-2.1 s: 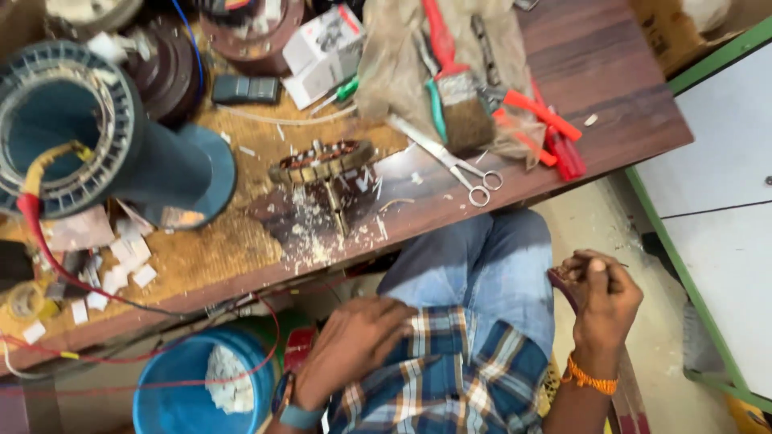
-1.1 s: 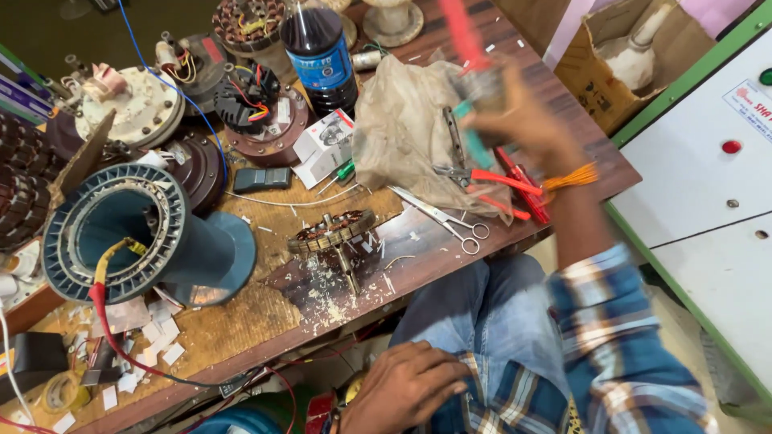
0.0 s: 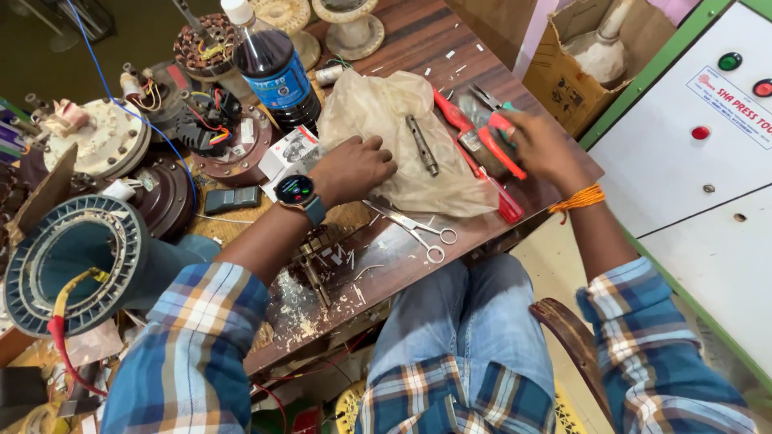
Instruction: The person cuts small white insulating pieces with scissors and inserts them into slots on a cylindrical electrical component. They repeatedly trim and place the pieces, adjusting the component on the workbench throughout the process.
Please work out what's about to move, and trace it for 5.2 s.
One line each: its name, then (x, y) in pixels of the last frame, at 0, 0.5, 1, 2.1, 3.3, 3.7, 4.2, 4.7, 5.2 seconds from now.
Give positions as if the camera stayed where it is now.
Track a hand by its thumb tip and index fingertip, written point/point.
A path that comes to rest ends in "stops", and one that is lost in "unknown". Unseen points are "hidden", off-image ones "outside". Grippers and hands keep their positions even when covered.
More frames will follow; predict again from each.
translucent plastic bag: (396, 139) (387, 144) (382, 141) (385, 142) (385, 118) (404, 120) (399, 124) (399, 120) (394, 120)
steel shaft: (422, 145) (422, 145) (408, 131) hidden hidden hidden hidden hidden hidden
left hand: (377, 178)/(381, 172) (390, 150)/(386, 135) (382, 169)/(384, 168) (372, 64)/(373, 69) (327, 115)/(300, 94) (273, 182)/(266, 162) (260, 256)/(257, 232) (288, 278)/(277, 241) (298, 265)/(288, 228)
right hand: (502, 124)/(497, 103) (438, 166)/(430, 154) (410, 137)/(412, 102) (556, 97)/(536, 95) (391, 95)/(391, 73) (407, 102)/(406, 80) (403, 107)/(407, 86) (383, 94)/(386, 74) (387, 94)/(388, 75)

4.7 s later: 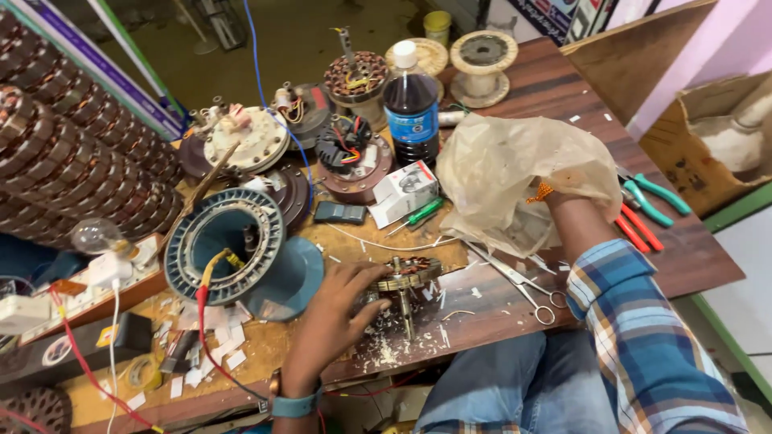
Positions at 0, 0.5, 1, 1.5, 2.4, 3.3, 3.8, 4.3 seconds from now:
translucent plastic bag: (525, 178) (520, 177) (520, 184) (532, 183) (515, 201) (519, 207) stops
copper-wound stator with shaft: (403, 275) (407, 274) (409, 273) (410, 272) (430, 256) (403, 271) stops
small white insulating piece: hidden hidden hidden hidden hidden hidden (361, 349) (389, 374)
left hand: (388, 307)/(386, 269) (397, 296)/(398, 258) (394, 295)/(399, 261) (390, 291)/(398, 260) (409, 276)/(424, 242) (341, 348)/(340, 339) (361, 352)/(353, 332) (382, 382)/(379, 374)
right hand: (508, 149)/(514, 130) (511, 149)/(515, 131) (523, 163)/(526, 146) (542, 158)/(545, 141) (534, 224)/(531, 214) (389, 311)/(358, 273) (363, 353)/(355, 306) (403, 380)/(398, 365)

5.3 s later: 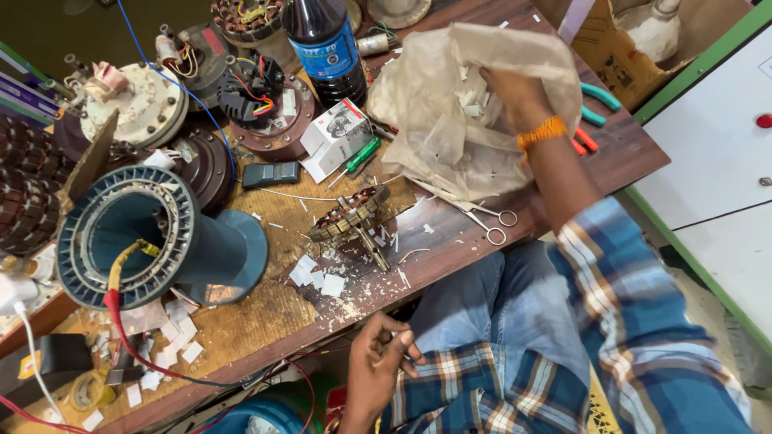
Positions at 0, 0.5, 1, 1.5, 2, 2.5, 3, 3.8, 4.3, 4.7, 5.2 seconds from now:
translucent plastic bag: (468, 108) (465, 127) (465, 127) (462, 103) (457, 107) stops
steel scissors: (466, 206) (466, 206) (466, 206) (466, 206) (466, 206) (492, 236) (489, 325) (483, 323) (489, 333) (480, 324) (483, 328)
small white insulating piece: (400, 328) (420, 331) (423, 337) (426, 342) (446, 339) (465, 308) (463, 279) (449, 278) stops
left hand: (409, 333)/(409, 334) (420, 329)/(424, 322) (415, 330)/(419, 327) (421, 336)/(422, 336) (436, 333)/(441, 334) (453, 303)/(459, 296) (455, 272)/(456, 270) (445, 269)/(444, 271) stops
right hand: (473, 64)/(477, 63) (503, 238)/(504, 222) (516, 245)/(518, 219) (500, 161)/(496, 142) (557, 128)/(559, 97) (522, 275)/(529, 230) (491, 384)/(468, 344) (492, 376)/(470, 346) (493, 382)/(472, 353) (487, 386)/(465, 344) (496, 378)/(475, 353)

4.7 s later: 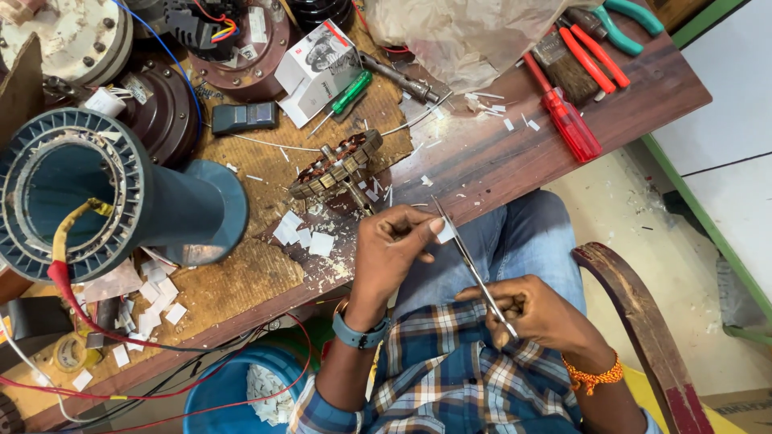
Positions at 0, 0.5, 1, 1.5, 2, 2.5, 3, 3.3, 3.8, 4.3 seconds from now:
steel scissors: (479, 280) (482, 283) (559, 234) (529, 242) (525, 243) (508, 267) (527, 246) (490, 249) (469, 292) (452, 288)
small white insulating piece: (444, 231) (444, 235) (463, 262) (469, 269) (474, 275) (461, 253) (446, 229) (447, 229) (436, 243) (426, 241)
left hand: (438, 223)/(439, 224) (439, 226)/(439, 227) (467, 270)/(472, 232) (473, 283)/(473, 269) (473, 271)/(473, 263) (481, 250)/(487, 236) (457, 232)/(460, 226) (443, 230)/(444, 214) (428, 239)/(430, 231) (417, 233)/(419, 233)
right hand: (483, 339)/(462, 297) (492, 330)/(472, 305) (514, 260)/(513, 222) (493, 273)/(494, 246) (480, 267)/(482, 246) (479, 251)/(492, 222) (501, 254)/(504, 219) (501, 294)/(488, 254) (480, 343)/(450, 295) (466, 343)/(440, 304)

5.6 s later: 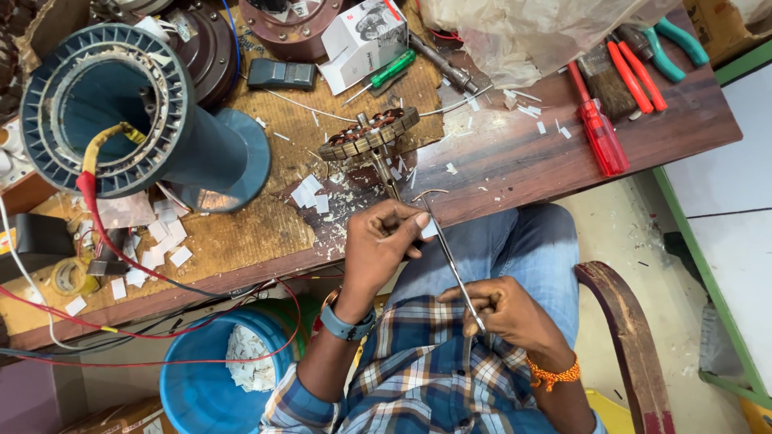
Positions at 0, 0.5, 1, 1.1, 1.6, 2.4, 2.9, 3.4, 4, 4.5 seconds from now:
steel scissors: (456, 271) (506, 225) (451, 273) (448, 273) (447, 278) (525, 149) (512, 133) stops
small white insulating piece: (428, 228) (433, 218) (432, 219) (428, 219) (423, 223) (406, 219) (429, 218) (435, 213) (427, 213) (442, 210)
left hand: (423, 216)/(425, 219) (421, 219)/(423, 217) (421, 217)/(426, 209) (419, 217)/(423, 209) (413, 222)/(417, 214) (402, 225)/(397, 210) (419, 217)/(417, 219) (427, 213)/(432, 208) (419, 216)/(417, 214) (435, 216)/(432, 205)
right hand: (460, 332)/(444, 301) (475, 283)/(468, 261) (450, 342)/(431, 292) (446, 344)/(430, 294) (444, 336)/(436, 304) (557, 200)/(576, 175) (483, 203)/(479, 174) (447, 219)/(447, 207) (437, 212)/(433, 203) (447, 205)/(452, 189)

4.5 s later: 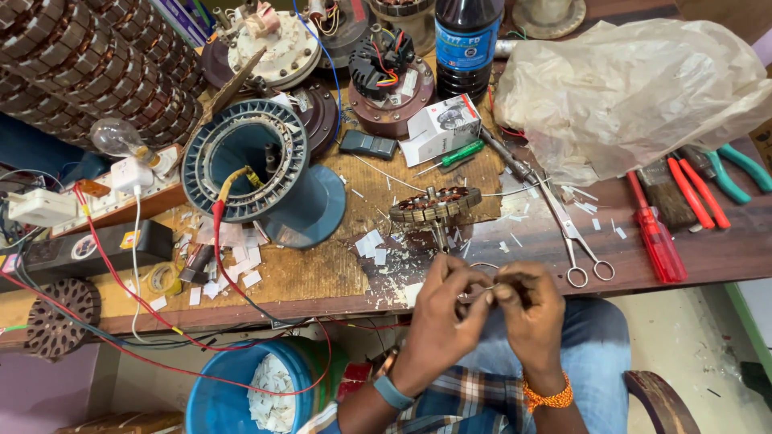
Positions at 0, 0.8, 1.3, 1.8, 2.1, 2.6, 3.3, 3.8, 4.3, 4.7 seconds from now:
copper-wound stator with shaft: (434, 206) (434, 206) (434, 206) (434, 206) (434, 206) (434, 206) (441, 206) (458, 211) (449, 198) (450, 198)
small white insulating piece: (491, 289) (483, 304) (479, 299) (479, 319) (473, 327) (457, 339) (537, 307) (471, 237) (451, 222) (476, 206)
left hand: (483, 294)/(482, 283) (474, 305)/(476, 303) (468, 303)/(465, 301) (468, 323)/(466, 315) (470, 345)/(468, 323) (449, 347)/(444, 340) (435, 220)/(440, 169) (457, 226)/(458, 156) (444, 217)/(458, 177) (456, 214)/(464, 183)
right hand: (496, 286)/(503, 272) (491, 308)/(494, 300) (489, 301)/(487, 289) (482, 322)/(490, 306) (479, 322)/(481, 318) (466, 336)/(466, 340) (543, 310)/(541, 291) (482, 237)/(481, 231) (457, 220)/(463, 216) (484, 206)/(487, 198)

